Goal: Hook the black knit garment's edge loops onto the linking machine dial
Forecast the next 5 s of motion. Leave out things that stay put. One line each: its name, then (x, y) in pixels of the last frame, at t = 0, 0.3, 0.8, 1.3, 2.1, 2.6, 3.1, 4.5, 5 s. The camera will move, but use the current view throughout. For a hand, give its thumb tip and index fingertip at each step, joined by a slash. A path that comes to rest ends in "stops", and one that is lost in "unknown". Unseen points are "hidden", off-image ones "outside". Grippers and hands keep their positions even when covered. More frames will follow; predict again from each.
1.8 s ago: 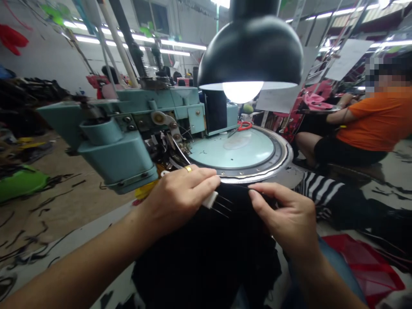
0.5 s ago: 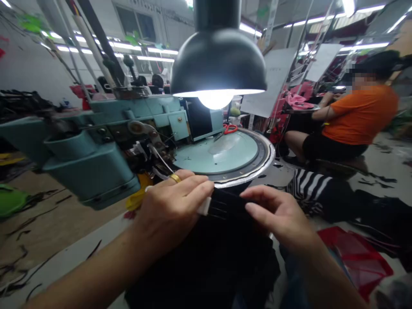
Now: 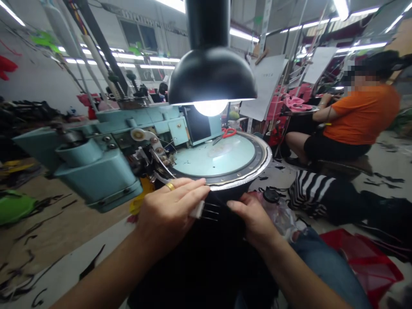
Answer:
black knit garment: (206, 249) (209, 247) (209, 246) (211, 248) (211, 243) (211, 247) (218, 240) (242, 238) (253, 242)
white three-pronged transfer tool: (199, 209) (201, 209) (170, 215) (188, 198) (188, 203) (196, 199) (203, 197) (227, 197) (230, 200)
left hand: (202, 196)/(210, 190) (204, 196)/(209, 191) (194, 212)/(189, 198) (196, 196)/(202, 207) (198, 195)/(206, 212) (204, 196)/(211, 212) (214, 191)/(220, 208) (238, 187)/(241, 204) (243, 190)/(242, 203)
right hand: (223, 201)/(218, 193) (228, 204)/(227, 209) (230, 199)/(227, 196) (232, 195)/(229, 200) (238, 209)/(233, 203) (225, 191)/(224, 197) (241, 208)/(239, 200) (252, 185)/(254, 188) (260, 180)/(255, 183)

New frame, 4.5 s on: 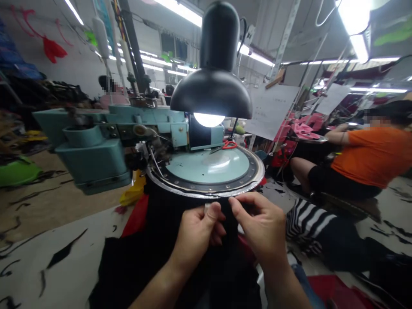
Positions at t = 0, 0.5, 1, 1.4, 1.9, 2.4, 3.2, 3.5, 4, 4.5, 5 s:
black knit garment: (212, 256) (220, 262) (223, 259) (225, 254) (226, 257) (200, 243) (221, 241) (224, 240) (223, 231) (231, 239) (228, 232)
white three-pronged transfer tool: (208, 209) (210, 213) (207, 209) (215, 208) (220, 211) (229, 210) (222, 174) (223, 174) (229, 174) (234, 173) (238, 171)
left hand: (220, 201)/(222, 220) (224, 205)/(223, 218) (220, 205)/(221, 218) (229, 198)/(229, 214) (232, 200)/(232, 214) (240, 204)/(239, 219) (235, 193)/(224, 188) (238, 190)/(226, 186) (241, 191)/(230, 187) (245, 186)/(234, 184) (250, 185)/(239, 182)
right hand: (236, 203)/(238, 206) (243, 199)/(238, 201) (237, 201)/(233, 206) (254, 209)/(250, 209) (244, 196)/(244, 200) (246, 194)/(246, 197) (251, 207)/(245, 203) (255, 194)/(253, 192) (264, 209)/(257, 212) (261, 187)/(259, 185) (273, 199)/(265, 202)

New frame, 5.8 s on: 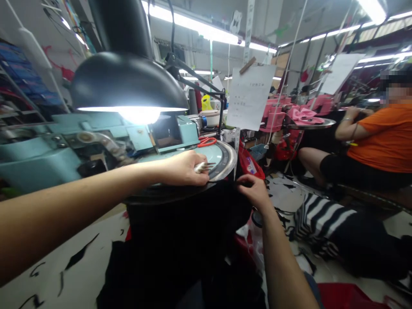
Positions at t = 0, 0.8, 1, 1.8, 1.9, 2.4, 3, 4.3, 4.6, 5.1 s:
black knit garment: (177, 245) (181, 242) (184, 241) (197, 222) (196, 223) (199, 217) (202, 213) (65, 294) (69, 287) (67, 279)
white three-pronged transfer tool: (202, 167) (206, 169) (209, 167) (217, 165) (216, 165) (221, 160) (225, 156) (93, 213) (101, 208) (98, 210)
left hand: (205, 183)/(199, 181) (215, 182)/(205, 180) (216, 180)/(208, 179) (226, 173)/(215, 173) (223, 174)/(215, 173) (228, 168)/(219, 167) (232, 164)/(221, 164) (88, 213)/(108, 219) (96, 206)/(119, 214) (94, 205)/(116, 215)
right hand: (232, 192)/(234, 192) (230, 182)/(230, 181) (232, 179)/(232, 179) (237, 177)/(234, 173) (236, 172)/(234, 170) (236, 168)/(235, 166) (237, 162)/(236, 165) (99, 238)/(116, 216) (97, 230)/(104, 222) (95, 217)/(101, 218)

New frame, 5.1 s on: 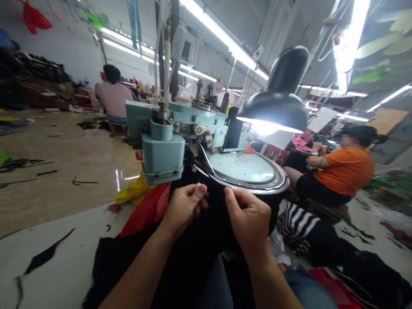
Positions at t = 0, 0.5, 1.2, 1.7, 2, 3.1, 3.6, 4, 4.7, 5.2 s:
black knit garment: (206, 236) (214, 237) (229, 233) (244, 235) (246, 234) (265, 230) (262, 230) (253, 230) (244, 233) (248, 228)
white three-pronged transfer tool: (200, 186) (214, 187) (224, 189) (230, 195) (227, 198) (247, 199) (248, 195) (228, 192) (230, 194) (239, 191)
left hand: (209, 181)/(208, 193) (225, 180)/(221, 197) (237, 190)/(233, 205) (241, 192)/(237, 207) (239, 193)/(236, 208) (260, 195)/(251, 211) (262, 193)/(255, 209) (242, 191)/(233, 207) (242, 192)/(235, 210) (252, 193)/(243, 211)
right hand: (230, 189)/(226, 191) (260, 215)/(260, 215) (250, 191)/(249, 196) (262, 208)/(259, 201) (263, 195)/(261, 195) (281, 197)/(278, 199) (288, 209)/(284, 210) (275, 209)/(266, 198) (260, 197)/(254, 198) (260, 192)/(260, 195)

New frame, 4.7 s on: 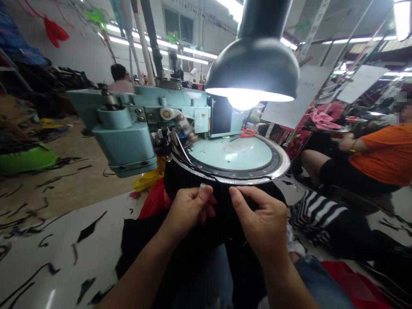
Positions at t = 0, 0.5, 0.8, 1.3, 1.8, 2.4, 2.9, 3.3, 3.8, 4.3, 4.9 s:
black knit garment: (209, 232) (216, 226) (217, 227) (230, 221) (221, 221) (214, 226) (219, 232) (223, 229) (222, 232) (219, 217) (234, 212)
white three-pronged transfer tool: (203, 187) (213, 185) (215, 190) (214, 208) (226, 200) (234, 204) (240, 197) (238, 197) (239, 201) (245, 180) (251, 159)
left hand: (212, 185)/(212, 204) (224, 187)/(221, 205) (224, 188)/(222, 207) (225, 195)/(228, 190) (228, 189)/(232, 184) (236, 187)/(241, 183) (247, 185)/(246, 181) (243, 184)/(245, 180) (240, 184)/(245, 180) unknown
right hand: (233, 191)/(227, 193) (236, 186)/(236, 189) (242, 186)/(240, 189) (259, 193)/(255, 191) (259, 188)/(259, 189) (259, 184)/(260, 188) (260, 195)/(257, 193) (263, 197)/(257, 188) (262, 185)/(260, 184) (270, 193)/(267, 191) (275, 184)/(271, 181)

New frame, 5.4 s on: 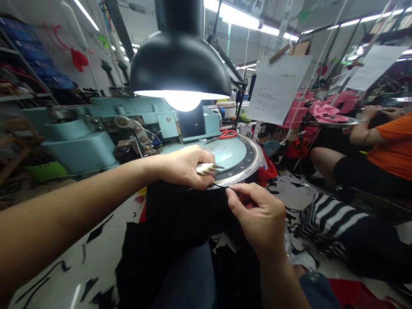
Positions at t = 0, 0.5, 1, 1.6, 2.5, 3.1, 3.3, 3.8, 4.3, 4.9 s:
black knit garment: (180, 223) (181, 223) (184, 221) (147, 239) (127, 234) (123, 231) (121, 235) (120, 235) (128, 207) (131, 209)
white three-pronged transfer tool: (205, 169) (209, 167) (212, 166) (141, 174) (146, 209) (141, 203) (137, 210) (143, 216) (143, 211) (157, 205)
left hand: (210, 182)/(205, 181) (212, 181)/(207, 179) (216, 179)/(208, 179) (174, 164)/(166, 168) (155, 195)/(156, 189) (146, 192)/(150, 187) (149, 194)/(152, 189) (150, 196)/(160, 188) (143, 206)/(161, 226) (167, 200)/(173, 218)
right hand: (231, 191)/(227, 191) (233, 189)/(230, 190) (230, 189)/(226, 191) (203, 222)/(197, 208) (178, 201)/(174, 205) (171, 204)/(167, 206) (172, 203)/(168, 204) (173, 197)/(171, 202) (169, 196)/(166, 205) (177, 196)/(176, 201)

